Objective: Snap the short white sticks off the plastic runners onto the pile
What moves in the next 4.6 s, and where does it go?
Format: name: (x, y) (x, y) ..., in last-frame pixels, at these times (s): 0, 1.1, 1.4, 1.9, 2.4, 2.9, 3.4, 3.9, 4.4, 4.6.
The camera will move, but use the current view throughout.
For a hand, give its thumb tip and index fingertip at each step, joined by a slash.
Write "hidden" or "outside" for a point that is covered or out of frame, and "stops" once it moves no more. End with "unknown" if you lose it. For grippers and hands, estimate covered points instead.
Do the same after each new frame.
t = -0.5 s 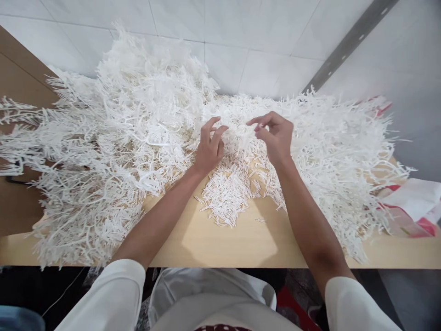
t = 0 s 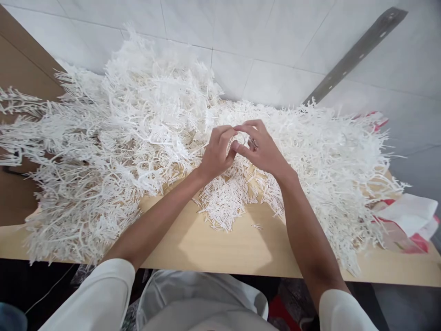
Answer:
white plastic runner: (238, 140) (282, 115) (252, 135) (323, 111) hidden hidden hidden hidden hidden hidden
white branched plastic runner with sticks: hidden hidden hidden hidden (221, 131) (257, 174) (248, 136) (238, 139) (234, 135) (234, 140)
left hand: (235, 143)/(239, 133) (239, 126)/(234, 125) (244, 125)/(252, 116) (239, 126)/(239, 116) (240, 141)/(226, 154) (256, 146)/(267, 138) (255, 131)/(249, 115) (251, 142)/(248, 135) (245, 123)/(239, 117) (245, 132)/(238, 123)
right hand: (236, 144)/(235, 130) (285, 111)/(286, 93) (238, 145)/(241, 121) (338, 91)/(319, 110) (391, 76)/(324, 108) (265, 126)/(262, 120) (264, 122)/(261, 119) (290, 109)/(281, 114) (248, 139)/(250, 146) (242, 151)/(251, 160)

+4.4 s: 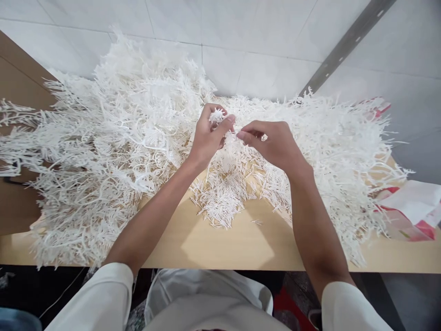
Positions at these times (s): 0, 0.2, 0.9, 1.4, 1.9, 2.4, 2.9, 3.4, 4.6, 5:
white branched plastic runner with sticks: (225, 131) (226, 137) (219, 141) (226, 151) (222, 145) (220, 147) (222, 148) (226, 152) (219, 142) (219, 142)
left hand: (236, 118)/(230, 112) (237, 127)/(230, 119) (228, 132)/(218, 130) (225, 151)/(229, 144) (227, 137)/(221, 136) (227, 137)/(220, 133) (230, 140)/(224, 137) (234, 147)/(229, 144) (229, 136)/(222, 134) (223, 133)/(218, 130)
right hand: (240, 135)/(243, 141) (235, 147)/(244, 155) (225, 150)/(232, 155) (236, 164)/(244, 163) (242, 148)/(239, 149) (225, 152)/(236, 160) (232, 156)/(237, 161) (236, 165)/(244, 162) (225, 177)/(237, 181) (238, 150)/(238, 149)

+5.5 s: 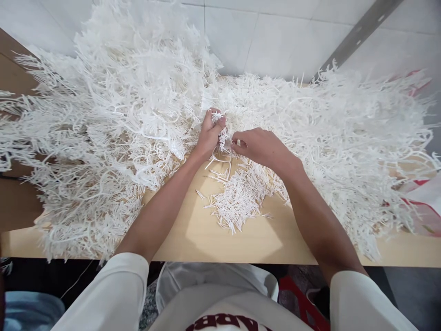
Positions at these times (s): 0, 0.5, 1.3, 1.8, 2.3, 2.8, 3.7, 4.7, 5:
white branched plastic runner with sticks: (223, 131) (228, 130) (232, 129) (233, 132) (237, 141) (230, 130) (238, 137) (233, 138) (240, 143)
right hand: (234, 146)/(239, 149) (249, 130)/(249, 136) (241, 123)/(241, 125) (239, 134)/(231, 128) (240, 144)/(244, 144) (260, 135)/(259, 132) (256, 135)/(254, 132) (257, 163)/(267, 168) (247, 143)/(249, 142)

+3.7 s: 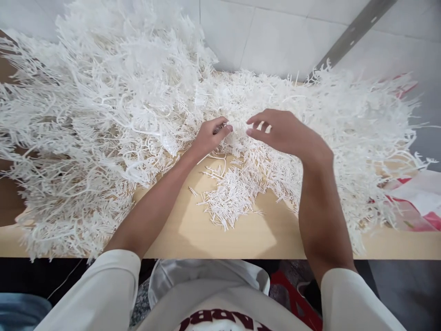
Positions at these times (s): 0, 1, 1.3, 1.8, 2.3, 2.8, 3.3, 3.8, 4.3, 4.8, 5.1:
white branched plastic runner with sticks: (232, 134) (227, 135) (234, 140) (235, 143) (234, 138) (235, 144) (233, 139) (234, 145) stops
left hand: (237, 126)/(228, 133) (227, 125)/(226, 134) (230, 133)/(231, 137) (226, 128)/(227, 137) (228, 133)/(229, 138) (225, 129)/(228, 134) (231, 134)/(229, 138) (231, 137)/(231, 139) (231, 137)/(233, 140) (233, 134)/(231, 136) (235, 135)/(231, 137)
right hand: (249, 132)/(248, 129) (249, 160)/(260, 165) (240, 140)/(243, 139) (242, 154)/(261, 158) (233, 132)/(242, 139) (242, 147)/(257, 152) (236, 129)/(235, 128) (242, 138)/(254, 149) (249, 148)/(257, 156) unknown

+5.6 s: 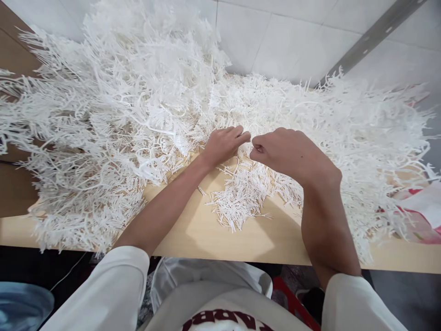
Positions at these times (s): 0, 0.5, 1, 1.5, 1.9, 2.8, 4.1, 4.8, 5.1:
white branched plastic runner with sticks: (246, 147) (245, 144) (242, 142) (243, 139) (240, 128) (246, 125) (236, 126) (239, 129) (230, 125)
left hand: (239, 135)/(242, 139) (243, 134)/(240, 137) (238, 130)/(238, 133) (241, 127)/(241, 126) (242, 131)/(246, 106) (243, 127)/(244, 126) (238, 122)/(233, 124) (238, 130)/(233, 135) (232, 116)/(226, 127)
right hand: (261, 153)/(269, 160) (255, 141)/(254, 132) (249, 136)/(261, 151) unknown

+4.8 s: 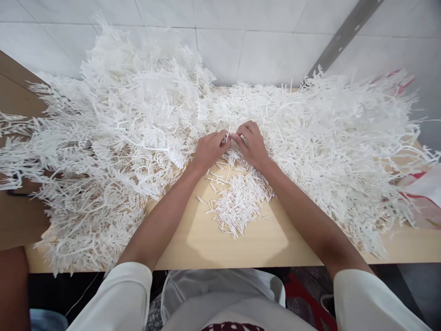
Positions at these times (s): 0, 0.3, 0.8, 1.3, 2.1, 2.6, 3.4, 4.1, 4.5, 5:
white branched plastic runner with sticks: (229, 137) (220, 134) (229, 136) (220, 134) (224, 137) (226, 139) (223, 136) (223, 135) (226, 136) (225, 138)
left hand: (228, 137)/(224, 143) (221, 126)/(217, 136) (231, 136)/(226, 142) (222, 128)/(219, 137) (226, 133)/(218, 144) (228, 139)/(219, 147) (225, 132)/(220, 145) (227, 130)/(219, 144) (231, 135)/(224, 143) (227, 131)/(220, 143)
right hand: (233, 137)/(234, 139) (232, 140)/(231, 144) (235, 135)/(232, 137) (236, 145)/(238, 149) (229, 143)/(230, 148) (230, 144)/(233, 150) (227, 146)/(227, 140) (229, 141)/(229, 136) (230, 141)/(232, 144) (232, 144)/(239, 152)

